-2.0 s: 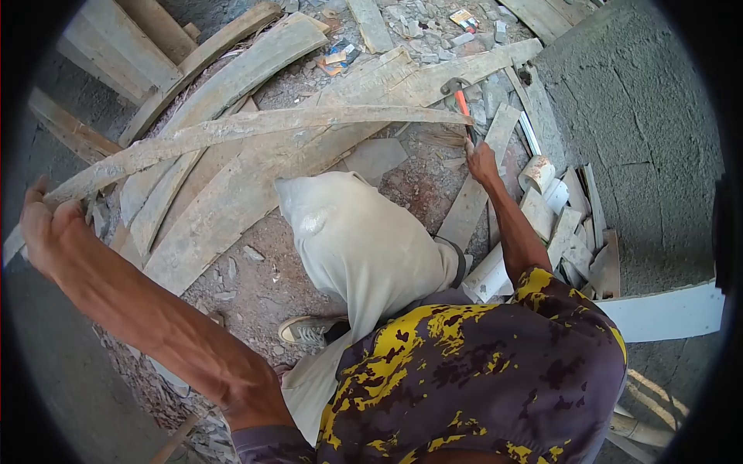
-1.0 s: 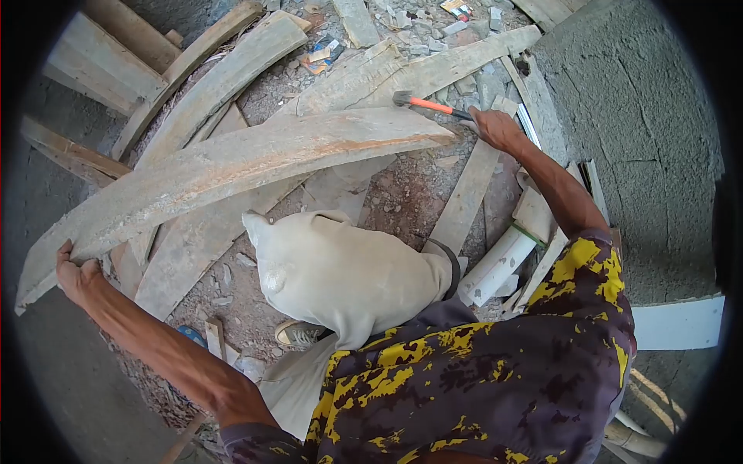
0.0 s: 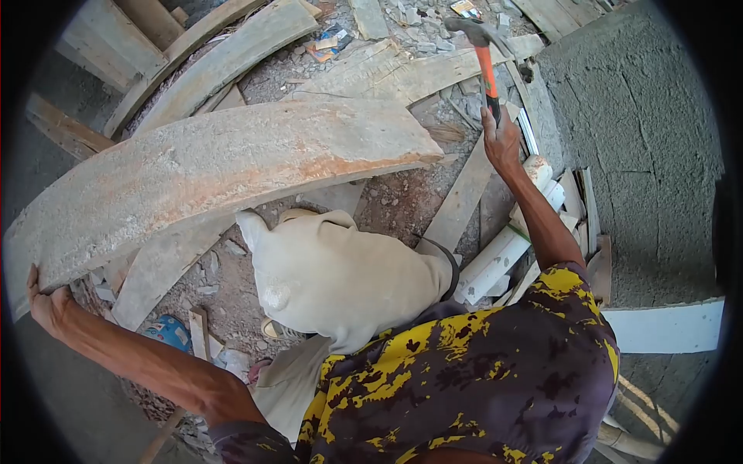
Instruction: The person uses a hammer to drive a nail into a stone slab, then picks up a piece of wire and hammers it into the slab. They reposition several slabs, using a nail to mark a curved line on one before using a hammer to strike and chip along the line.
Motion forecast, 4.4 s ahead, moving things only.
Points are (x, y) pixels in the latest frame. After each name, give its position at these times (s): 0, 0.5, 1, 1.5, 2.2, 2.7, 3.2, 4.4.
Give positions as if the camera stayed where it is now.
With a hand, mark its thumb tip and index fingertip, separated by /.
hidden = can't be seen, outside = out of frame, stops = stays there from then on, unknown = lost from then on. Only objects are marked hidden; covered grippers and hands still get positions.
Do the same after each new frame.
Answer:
claw hammer with orange and black handle: (488, 74) (463, 88) (367, 60) (313, 111) (284, 127) (285, 116) (301, 120) (301, 120)
wide wooden plank with orange stains: (215, 168) (121, 188) (77, 328) (102, 314) (158, 379) (167, 326) (141, 335) (205, 138)
right hand: (482, 111)/(489, 112) (461, 129)/(464, 137) (347, 84)/(352, 94) (302, 101)/(314, 80) (268, 218)/(228, 202) (269, 199)/(236, 191) (235, 126)/(214, 119) (250, 67)/(257, 38)

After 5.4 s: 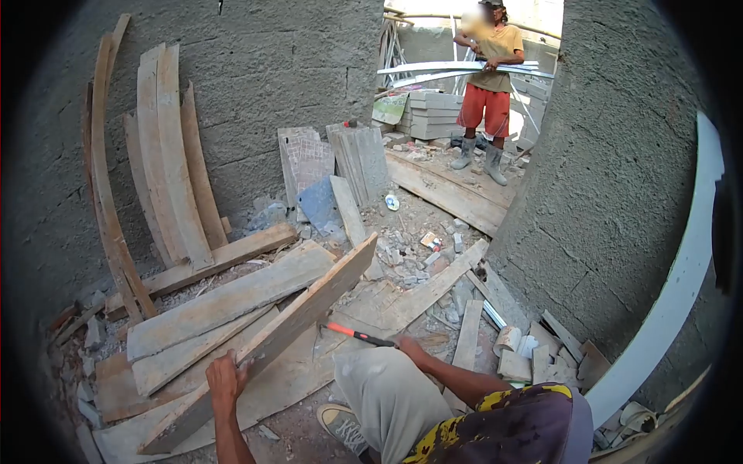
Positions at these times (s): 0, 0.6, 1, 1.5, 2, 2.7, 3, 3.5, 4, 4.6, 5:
claw hammer with orange and black handle: (352, 333) (364, 326) (326, 304) (312, 295) (306, 293) (334, 288) (349, 280) (309, 299) (328, 285) (339, 276) (313, 306)
wide wooden plank with orange stains: (273, 336) (256, 366) (250, 372) (244, 385) (241, 386) (250, 373) (253, 369) (247, 376) stops
left hand: (250, 364)/(234, 364) (262, 372)/(248, 363) (264, 367)/(252, 357) (264, 371)/(255, 361) (265, 368)/(254, 361) (268, 375)/(258, 368) stops
right hand: (391, 351)/(389, 341) (366, 299)/(370, 304) (324, 259)/(334, 248) (269, 252)/(282, 242) (254, 258)/(265, 247) (312, 230)/(317, 238) (329, 230)/(333, 234) (264, 256)/(277, 255) (292, 235)/(298, 243) (309, 237)/(315, 242) (275, 255)/(284, 255)

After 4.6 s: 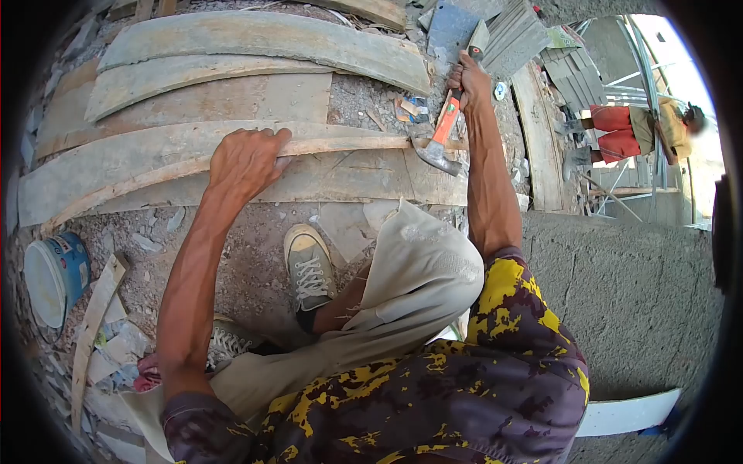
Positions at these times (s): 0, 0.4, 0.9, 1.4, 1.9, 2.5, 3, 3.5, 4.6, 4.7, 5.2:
claw hammer with orange and black handle: (449, 114) (440, 139) (469, 153) (451, 125) (454, 136) (439, 148) (454, 150) (438, 160) (421, 193) stops
wide wooden plank with orange stains: (255, 148) (250, 148) (270, 145) (264, 146) (262, 154) (253, 163) (267, 170) (250, 172) (278, 149) (279, 146) (226, 165)
left hand: (282, 160)/(273, 145) (282, 160)/(275, 141) (283, 159)/(277, 140) (280, 161)/(272, 144) (280, 168)/(276, 150) (281, 172)/(275, 156) (280, 186)/(279, 165) (279, 181)/(277, 162) (285, 160)/(279, 137) (283, 164)/(278, 142) (277, 172)/(269, 154)
right hand: (460, 53)/(459, 62) (466, 40)/(465, 50) (539, 123)/(525, 136) (475, 37)/(477, 53) (491, 76)/(486, 89) (461, 49)/(456, 61) (489, 92)/(484, 108) (450, 57)/(445, 66) (467, 190)/(451, 189) (463, 199)/(470, 206) (395, 177)/(400, 175)

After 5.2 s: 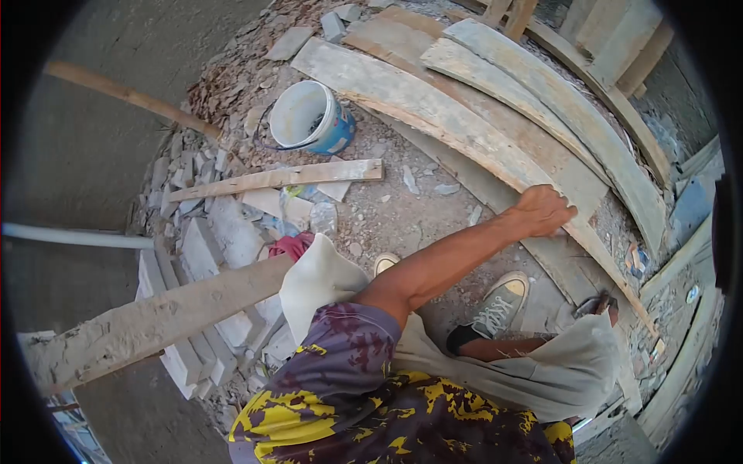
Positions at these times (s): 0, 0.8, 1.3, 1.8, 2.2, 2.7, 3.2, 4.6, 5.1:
claw hammer with orange and black handle: (597, 305) (597, 305) (597, 305) (597, 305) (597, 305) (597, 305) hidden hidden (550, 208)
wide wooden plank with orange stains: (528, 191) (531, 200) (523, 207) (541, 193) (567, 169) (551, 120) stops
thin metal nail: (614, 295) (613, 300) hidden hidden hidden (640, 213) (612, 223) hidden hidden
left hand: (553, 226)/(559, 210) (560, 232)/(566, 217) (550, 229)/(560, 220) (566, 200)/(578, 198) (614, 179)/(630, 168) (617, 202)/(611, 198) (587, 206)/(583, 205) (295, 133)/(297, 134) (290, 128)/(291, 129)
right hand: (594, 302)/(597, 304) (596, 304)/(600, 308) (587, 295)/(587, 298) (587, 330)/(586, 333) (624, 333)/(628, 328) (644, 206)/(641, 199) (617, 218)/(614, 210) (596, 259)/(594, 251) (551, 232)/(562, 238)

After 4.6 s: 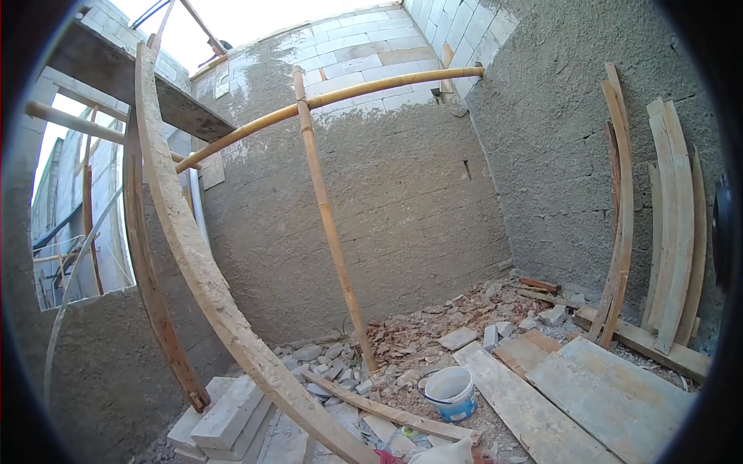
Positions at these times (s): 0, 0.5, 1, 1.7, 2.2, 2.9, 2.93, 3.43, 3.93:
claw hammer with orange and black handle: hidden (574, 436) (487, 435) (471, 431) (458, 428) stops
left hand: (446, 388)/(446, 390) (448, 382)/(446, 384) (418, 449)/(417, 451) (444, 429)/(442, 429) stops

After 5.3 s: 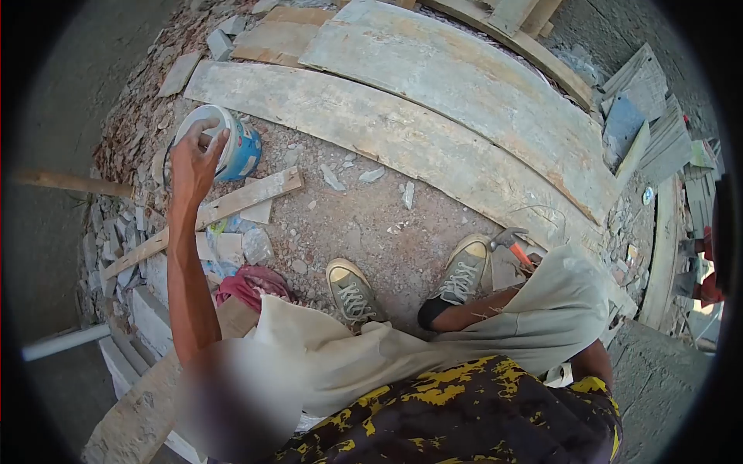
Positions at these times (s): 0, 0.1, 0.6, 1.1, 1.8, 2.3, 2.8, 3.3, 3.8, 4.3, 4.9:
claw hammer with orange and black handle: (520, 253) (520, 263) (519, 269) (517, 273) (517, 273) (517, 273) (520, 288) (614, 309) (603, 267) (615, 283) (600, 265)
long wooden plank with a narrow notched end: (424, 145) (424, 145) (424, 145) (424, 145) (455, 170) (467, 178) (468, 182) (463, 178) (461, 178) (462, 174) (455, 176)
left hand: (224, 135)/(211, 124) (276, 140)/(265, 128) (392, 172)/(367, 177) (372, 178)/(374, 186) (367, 150)/(355, 156) (380, 154)/(380, 157) (396, 154)/(396, 155) (405, 151)/(399, 149) stops
right hand: (539, 289)/(543, 284) (529, 277)/(535, 273) (545, 273)/(550, 270) (536, 173)/(549, 157) (509, 239)/(519, 223) (561, 263)/(574, 261) (517, 289)/(527, 285) (615, 304)/(612, 302) (609, 275)/(615, 277) (614, 275)/(620, 276) (598, 265)/(602, 264)

